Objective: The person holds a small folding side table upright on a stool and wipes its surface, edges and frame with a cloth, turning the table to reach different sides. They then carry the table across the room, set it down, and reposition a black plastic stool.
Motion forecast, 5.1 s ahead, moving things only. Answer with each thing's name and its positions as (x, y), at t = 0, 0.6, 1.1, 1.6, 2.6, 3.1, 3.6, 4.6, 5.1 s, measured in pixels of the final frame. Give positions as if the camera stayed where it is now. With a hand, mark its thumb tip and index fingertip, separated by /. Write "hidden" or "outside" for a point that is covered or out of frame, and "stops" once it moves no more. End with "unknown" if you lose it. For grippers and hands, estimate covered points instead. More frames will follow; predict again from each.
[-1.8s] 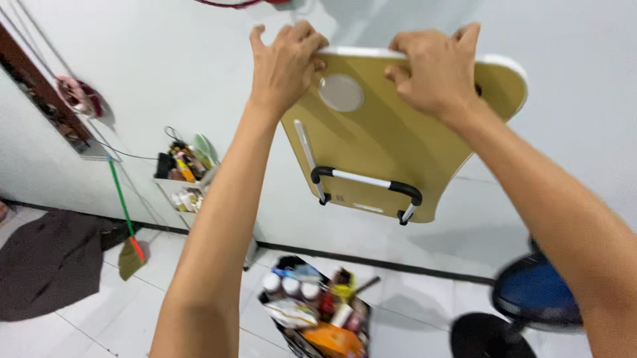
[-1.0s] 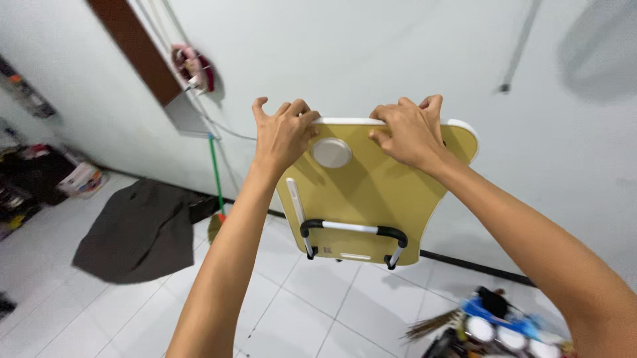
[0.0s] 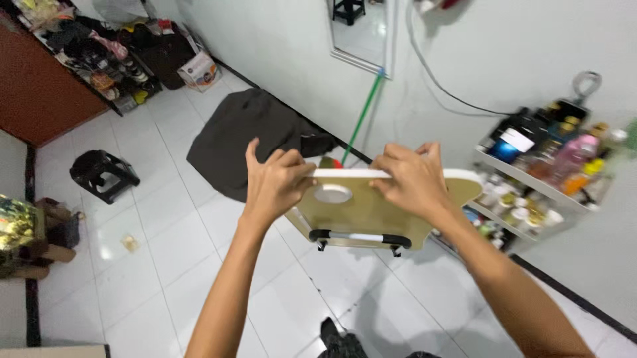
yellow folding table: (368, 207) (205, 152) (110, 110) (51, 87) (66, 47) (114, 26) (150, 4) outside outside
left hand: (315, 177)/(314, 166) (162, 136)/(160, 129) (64, 102)/(60, 96) (17, 74)/(14, 68) (45, 37)/(44, 35) (104, 11)/(104, 9) outside outside outside
right hand: (371, 183)/(375, 172) (200, 133)/(202, 127) (102, 97)/(101, 91) (56, 75)/(57, 70) (65, 38)/(69, 36) (114, 18)/(116, 14) outside outside outside

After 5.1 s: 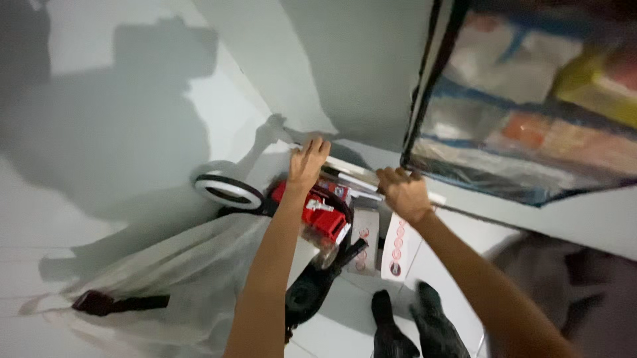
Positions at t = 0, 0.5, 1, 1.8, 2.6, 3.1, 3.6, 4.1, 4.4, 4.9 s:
yellow folding table: (355, 175) (342, 169) (345, 163) (350, 168) (358, 169) stops
left hand: (317, 153)/(321, 149) (304, 153)/(307, 141) (311, 152)/(310, 142) (330, 170)/(322, 147) (362, 221)/(341, 194) (338, 247)/(311, 219) (346, 321)/(322, 295) outside outside outside
right hand: (383, 186)/(379, 172) (359, 173)/(357, 162) (357, 164)/(355, 155) (358, 170)/(355, 159) (383, 216)/(389, 186) (406, 229)/(415, 198) (361, 319)/(348, 300) outside outside outside

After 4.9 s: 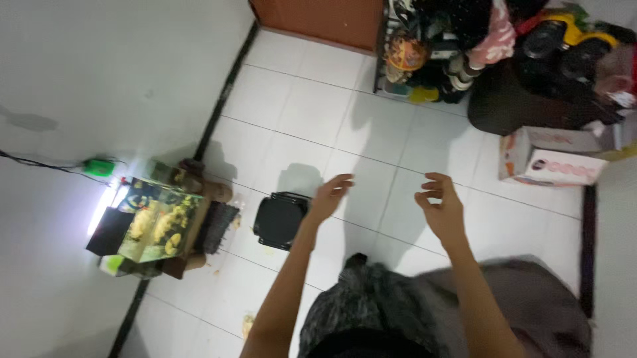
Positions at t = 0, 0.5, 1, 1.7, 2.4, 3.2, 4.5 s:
black plastic stool: (283, 221) (283, 221) (283, 221) (290, 224) (306, 209) outside outside
left hand: (346, 188)/(353, 174) (279, 233)/(284, 220) (246, 223)/(246, 218) (267, 219)/(260, 217) (252, 193)/(258, 179) outside outside
right hand: (416, 195)/(426, 176) (379, 235)/(387, 221) (330, 229)/(338, 225) (298, 217)/(307, 222) (344, 234)/(342, 225) outside outside

